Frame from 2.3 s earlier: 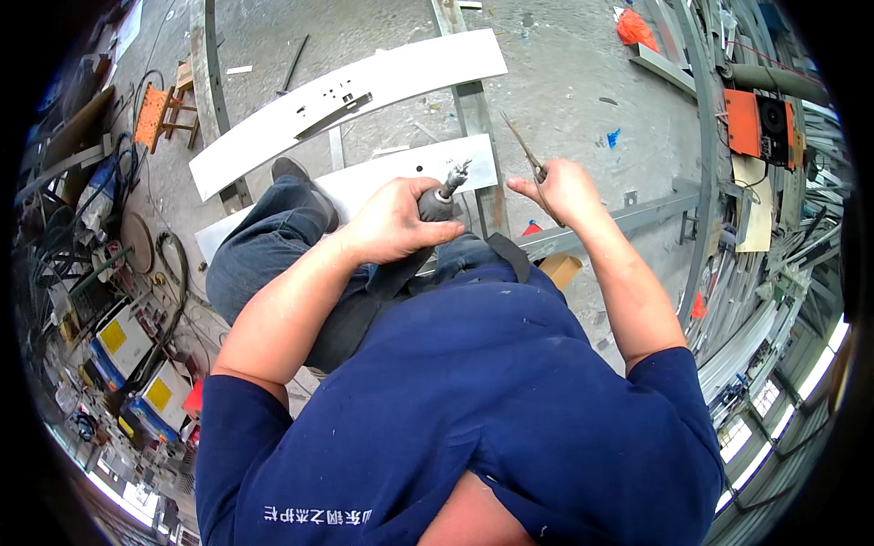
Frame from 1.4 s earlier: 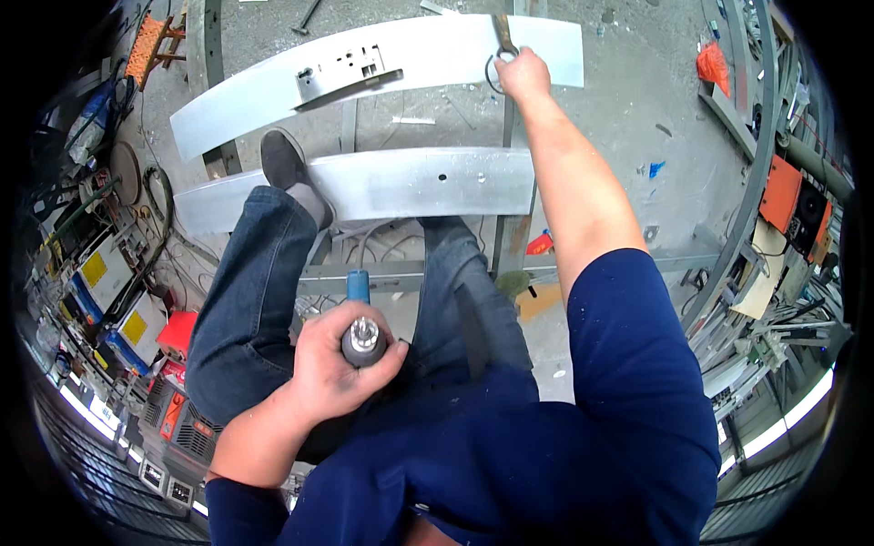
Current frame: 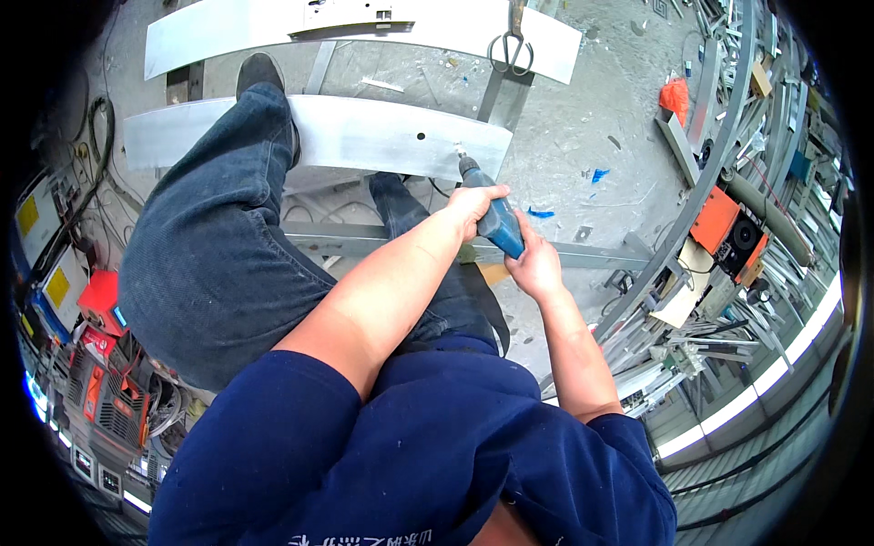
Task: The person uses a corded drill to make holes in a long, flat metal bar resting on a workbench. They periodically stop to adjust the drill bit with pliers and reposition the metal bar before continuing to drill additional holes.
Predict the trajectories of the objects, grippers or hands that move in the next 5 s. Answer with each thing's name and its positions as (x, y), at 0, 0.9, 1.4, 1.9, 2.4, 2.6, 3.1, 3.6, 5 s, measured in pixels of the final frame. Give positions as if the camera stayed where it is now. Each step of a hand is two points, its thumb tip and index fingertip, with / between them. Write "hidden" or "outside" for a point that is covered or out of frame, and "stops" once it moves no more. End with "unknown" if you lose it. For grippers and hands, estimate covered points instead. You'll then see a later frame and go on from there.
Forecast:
blue corded drill: (497, 221) (501, 192) (501, 190) (502, 180) (503, 186) (488, 190) (525, 221) (498, 211) (544, 242)
left hand: (507, 187)/(500, 195) (499, 159)/(501, 173) (494, 157)/(500, 169) (491, 149)/(500, 162) (492, 152)/(500, 166) (484, 160)/(493, 170) (525, 191)/(520, 200) (496, 181)/(494, 190) (274, 192)/(249, 176)
right hand: (512, 258)/(517, 210) (514, 219)/(518, 178) (527, 215)/(517, 176) (531, 202)/(516, 166) (530, 207)/(518, 169) (512, 221)/(506, 178) (535, 255)/(544, 206) (510, 240)/(514, 197) (534, 271)/(533, 255)

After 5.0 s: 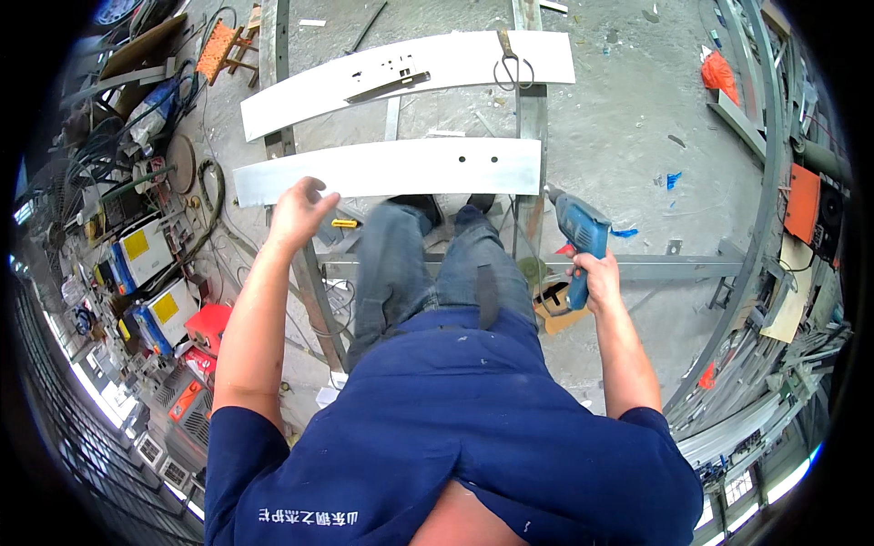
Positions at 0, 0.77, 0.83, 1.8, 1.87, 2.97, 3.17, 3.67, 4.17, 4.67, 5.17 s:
blue corded drill: (583, 229) (573, 294) (572, 294) (567, 195) (572, 196) (560, 119) (563, 113) (568, 147) (521, 212) (523, 203) (523, 203)
left hand: (337, 198)/(322, 192) (386, 176)/(390, 160) (386, 175)/(391, 159) (384, 242)/(368, 250) (386, 264)/(373, 275) (363, 411)/(357, 414) (312, 394)/(299, 397) (470, 132)/(459, 145) (513, 161)/(517, 178) stops
right hand: (577, 259)/(577, 245) (557, 330)/(561, 318) (555, 328)/(558, 317) (575, 249)/(578, 229) (576, 245)/(580, 220) (568, 140)/(575, 141) (574, 135)/(581, 134) (579, 180)/(579, 162) (548, 249)/(535, 187) (547, 238)/(533, 178) (543, 235)/(529, 177)

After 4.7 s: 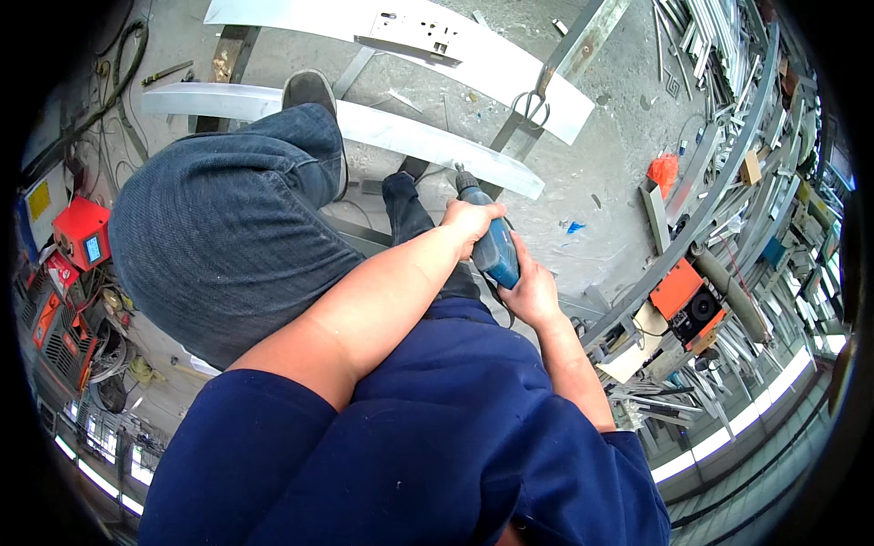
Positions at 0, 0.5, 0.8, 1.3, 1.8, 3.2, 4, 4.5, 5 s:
blue corded drill: (493, 246) (493, 245) (492, 244) (496, 239) (490, 215) (516, 226) (489, 223) (493, 217) (491, 214)
left hand: (501, 205)/(491, 214) (500, 204)/(490, 212) (498, 205)/(487, 212) (499, 197)/(489, 207) (493, 173)/(498, 190) (511, 189)/(499, 203) (495, 184)/(495, 197) (494, 176)/(497, 190) (494, 176)/(495, 188)
right hand: (504, 287)/(515, 232) (503, 284)/(513, 229) (501, 284)/(514, 230) (508, 277)/(515, 222) (515, 252)/(514, 195) (530, 264)/(529, 206) (510, 265)/(515, 205) (512, 252)/(513, 194) (510, 252)/(513, 196)

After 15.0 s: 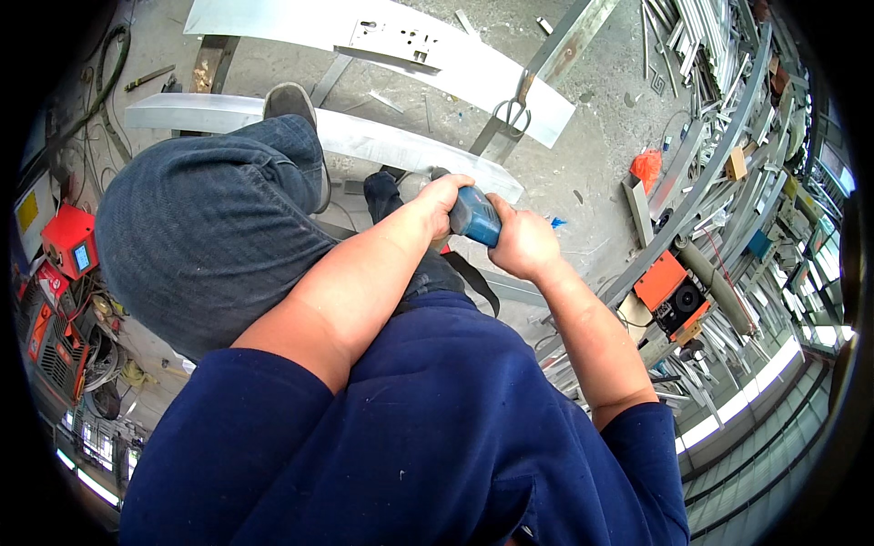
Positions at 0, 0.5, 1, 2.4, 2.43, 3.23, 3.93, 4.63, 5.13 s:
blue corded drill: (474, 214) (473, 207) (466, 216) (467, 238) (470, 241) (515, 252) (522, 270) (530, 267) (520, 274)
left hand: (472, 176)/(475, 190) (469, 170)/(474, 184) (466, 177)/(472, 193) (476, 204)/(464, 209) (477, 205)/(462, 209) (531, 286)/(520, 231) (507, 269)/(478, 242) (423, 207)/(409, 170) (633, 223)/(623, 157)
right hand: (499, 245)/(492, 197) (507, 235)/(494, 191) (489, 248)/(488, 198) (481, 280)/(491, 225) (481, 280)/(491, 225) (479, 290)/(524, 278) (507, 309)/(516, 286) (514, 303)/(520, 288) (504, 307)/(511, 288)

